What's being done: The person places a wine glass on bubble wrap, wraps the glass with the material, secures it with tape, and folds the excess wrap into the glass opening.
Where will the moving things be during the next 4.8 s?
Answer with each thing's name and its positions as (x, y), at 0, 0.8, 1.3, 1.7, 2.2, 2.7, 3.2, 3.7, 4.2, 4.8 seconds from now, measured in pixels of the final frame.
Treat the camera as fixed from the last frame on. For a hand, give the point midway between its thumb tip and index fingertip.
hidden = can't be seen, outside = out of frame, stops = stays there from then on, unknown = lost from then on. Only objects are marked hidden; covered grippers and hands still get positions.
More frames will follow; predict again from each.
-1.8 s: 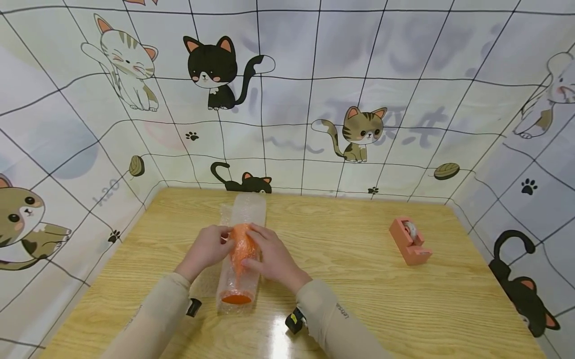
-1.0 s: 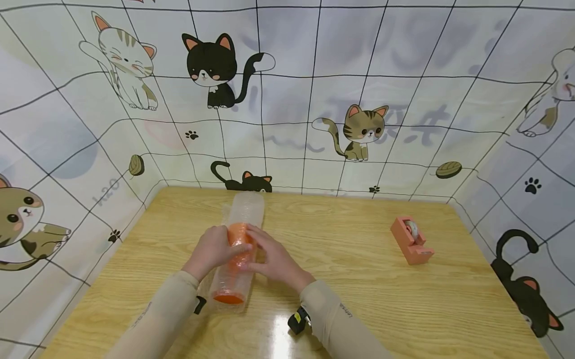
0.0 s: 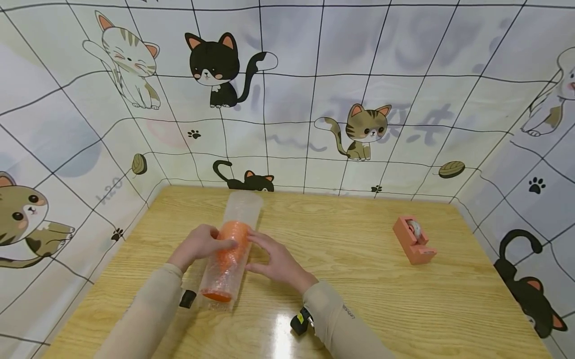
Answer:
orange wine glass in bubble wrap: (230, 255) (228, 254) (239, 255) (255, 258) (272, 260) (282, 262) (289, 263) (287, 263) (290, 261) (292, 261)
left hand: (231, 243) (228, 241) (241, 243) (255, 244) (270, 250) (277, 251) (284, 257) (278, 259) stops
right hand: (249, 253) (250, 253) (261, 245) (278, 242) (293, 241) (298, 239) (302, 240) (296, 238) stops

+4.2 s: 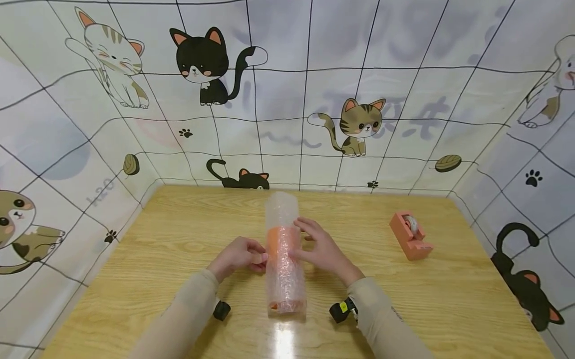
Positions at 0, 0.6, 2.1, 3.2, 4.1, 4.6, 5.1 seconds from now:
left hand: (271, 257) (272, 254) (276, 238) (267, 242) (272, 246) (273, 243) (279, 241)
right hand: (295, 237) (291, 240) (277, 240) (289, 249) (291, 250) (288, 251) (284, 246)

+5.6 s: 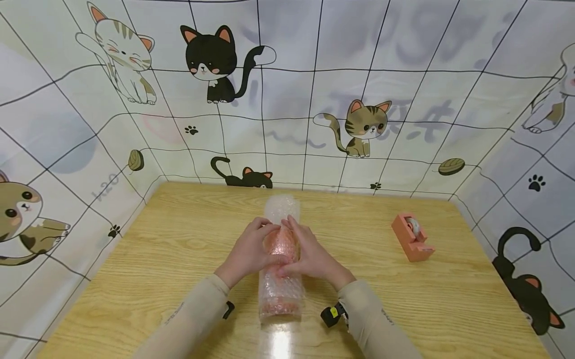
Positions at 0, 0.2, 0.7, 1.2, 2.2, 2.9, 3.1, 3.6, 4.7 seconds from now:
right hand: (286, 243) (287, 245) (314, 244) (346, 236) (426, 241) (424, 247) (423, 248) (423, 247) (445, 249)

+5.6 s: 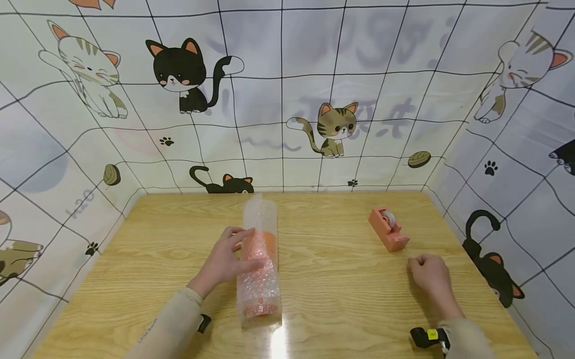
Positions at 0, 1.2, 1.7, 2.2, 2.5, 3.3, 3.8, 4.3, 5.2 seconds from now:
piece of clear tape: (410, 258) (413, 251) (395, 243) (359, 239) (335, 237) (277, 239) (263, 235) (259, 234) (263, 238)
right hand: (417, 264) (418, 254) (397, 248) (366, 244) (342, 243) (286, 241) (273, 241) (272, 239) (275, 242)

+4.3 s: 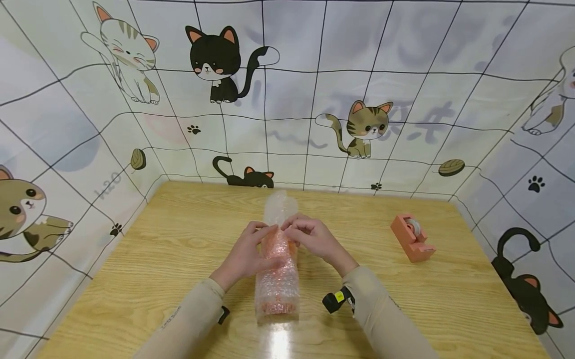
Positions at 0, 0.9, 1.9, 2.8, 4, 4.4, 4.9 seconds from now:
right hand: (294, 237) (297, 241) (297, 244) (296, 247) (299, 250) (300, 251) (297, 246)

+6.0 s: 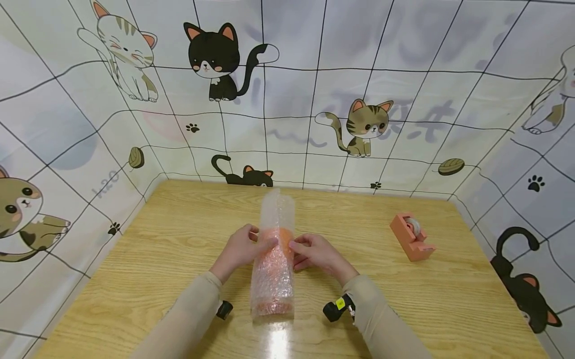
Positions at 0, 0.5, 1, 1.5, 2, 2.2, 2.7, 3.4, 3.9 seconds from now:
orange wine glass in bubble wrap: (274, 258) (283, 254) (294, 245) (301, 235) (310, 230) (312, 230) stops
left hand: (270, 237) (282, 231) (292, 223) (300, 220) (303, 217) (302, 214) (304, 217) (306, 220) (306, 222)
right hand: (293, 246) (303, 239) (314, 230) (321, 224) (329, 224) (331, 225) (331, 233) (333, 231) (328, 221)

